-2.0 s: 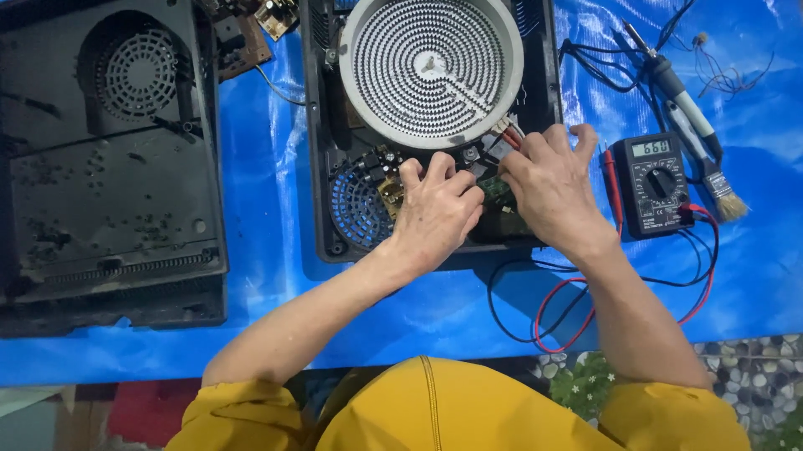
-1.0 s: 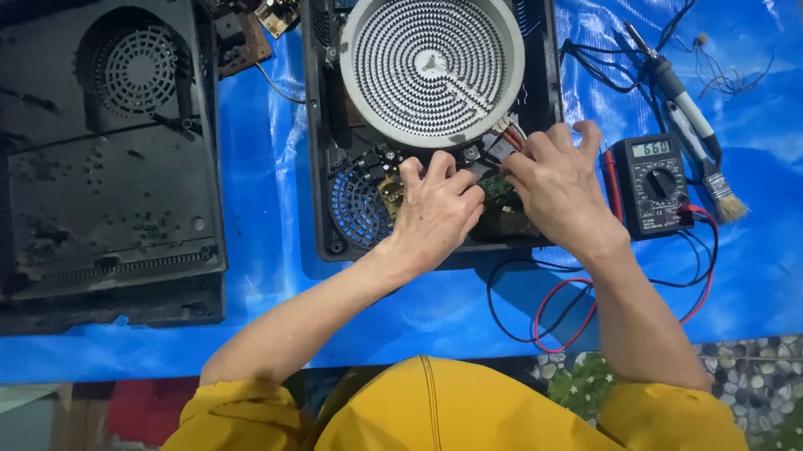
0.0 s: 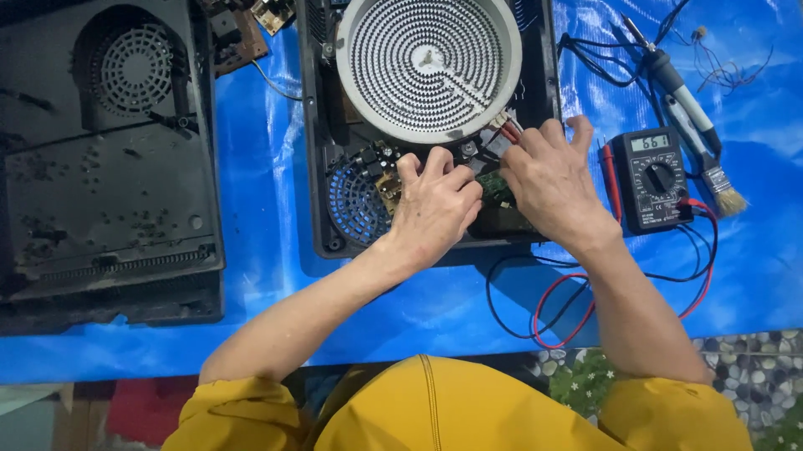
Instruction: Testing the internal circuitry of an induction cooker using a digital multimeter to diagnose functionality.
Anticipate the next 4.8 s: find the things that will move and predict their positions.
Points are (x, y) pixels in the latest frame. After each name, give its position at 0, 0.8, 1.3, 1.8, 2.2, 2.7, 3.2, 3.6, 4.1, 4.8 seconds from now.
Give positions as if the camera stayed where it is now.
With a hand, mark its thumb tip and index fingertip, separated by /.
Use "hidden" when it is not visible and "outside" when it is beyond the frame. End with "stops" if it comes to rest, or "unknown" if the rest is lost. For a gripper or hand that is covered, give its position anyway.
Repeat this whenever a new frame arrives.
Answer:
left hand: (480, 202)/(471, 201) (477, 199)/(475, 197) (478, 197)/(475, 193) (480, 198)/(475, 192) (481, 203)/(475, 195) (476, 207)/(474, 193) (472, 205)/(471, 194) (472, 206)/(474, 189) (467, 211)/(462, 205) (463, 205)/(460, 204)
right hand: (501, 170)/(514, 167) (494, 195)/(503, 190) (505, 187)/(512, 181) (518, 185)/(520, 175) (510, 181)/(513, 179) (511, 177)/(518, 175) (493, 199)/(498, 188) (493, 192)/(501, 192) (495, 192)/(500, 189) (485, 195)/(493, 190)

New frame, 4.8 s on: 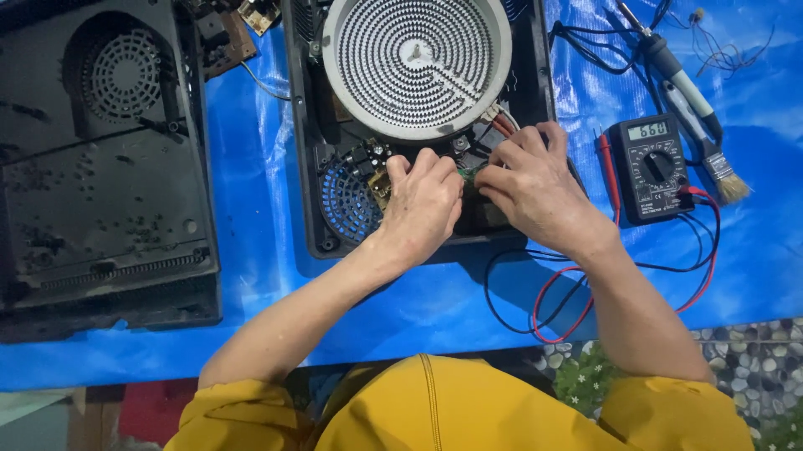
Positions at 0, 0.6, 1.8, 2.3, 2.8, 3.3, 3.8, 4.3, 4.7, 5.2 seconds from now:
left hand: (457, 200)/(453, 199) (470, 201)/(465, 189) (470, 193)/(466, 185) stops

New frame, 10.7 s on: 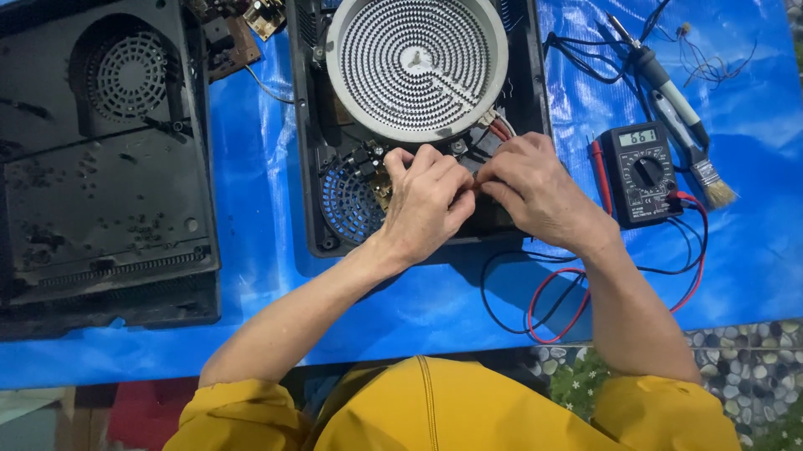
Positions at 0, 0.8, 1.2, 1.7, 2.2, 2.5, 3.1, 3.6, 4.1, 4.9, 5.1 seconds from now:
left hand: (471, 190)/(465, 191) (465, 189)/(462, 186) (471, 191)/(466, 187) (446, 192)/(445, 187) (459, 207)/(453, 198) (469, 200)/(464, 190) (474, 194)/(467, 186) (477, 183)/(468, 185) (475, 186)/(467, 185) (471, 183)/(468, 186) (478, 175)/(476, 175)

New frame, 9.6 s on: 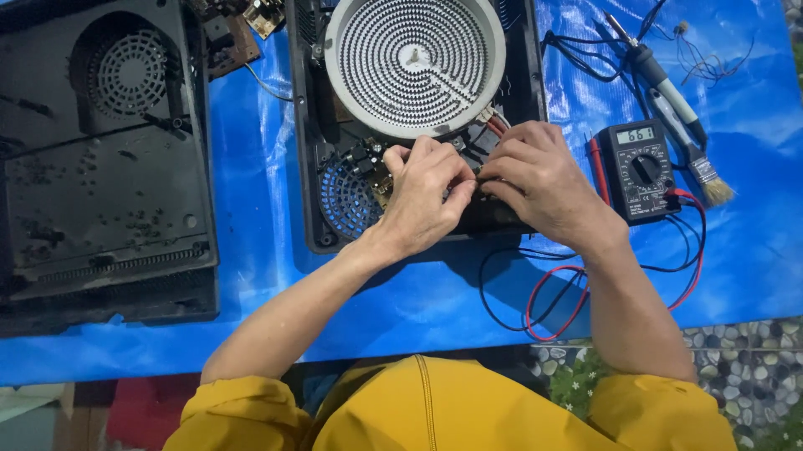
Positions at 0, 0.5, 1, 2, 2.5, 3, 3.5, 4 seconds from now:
left hand: (474, 184)/(469, 186) (476, 185)/(470, 185) (474, 183)/(469, 185) (474, 179)/(468, 185) (483, 175)/(474, 169) (477, 173)/(469, 183) (478, 178)/(467, 190) (478, 175)/(471, 174)

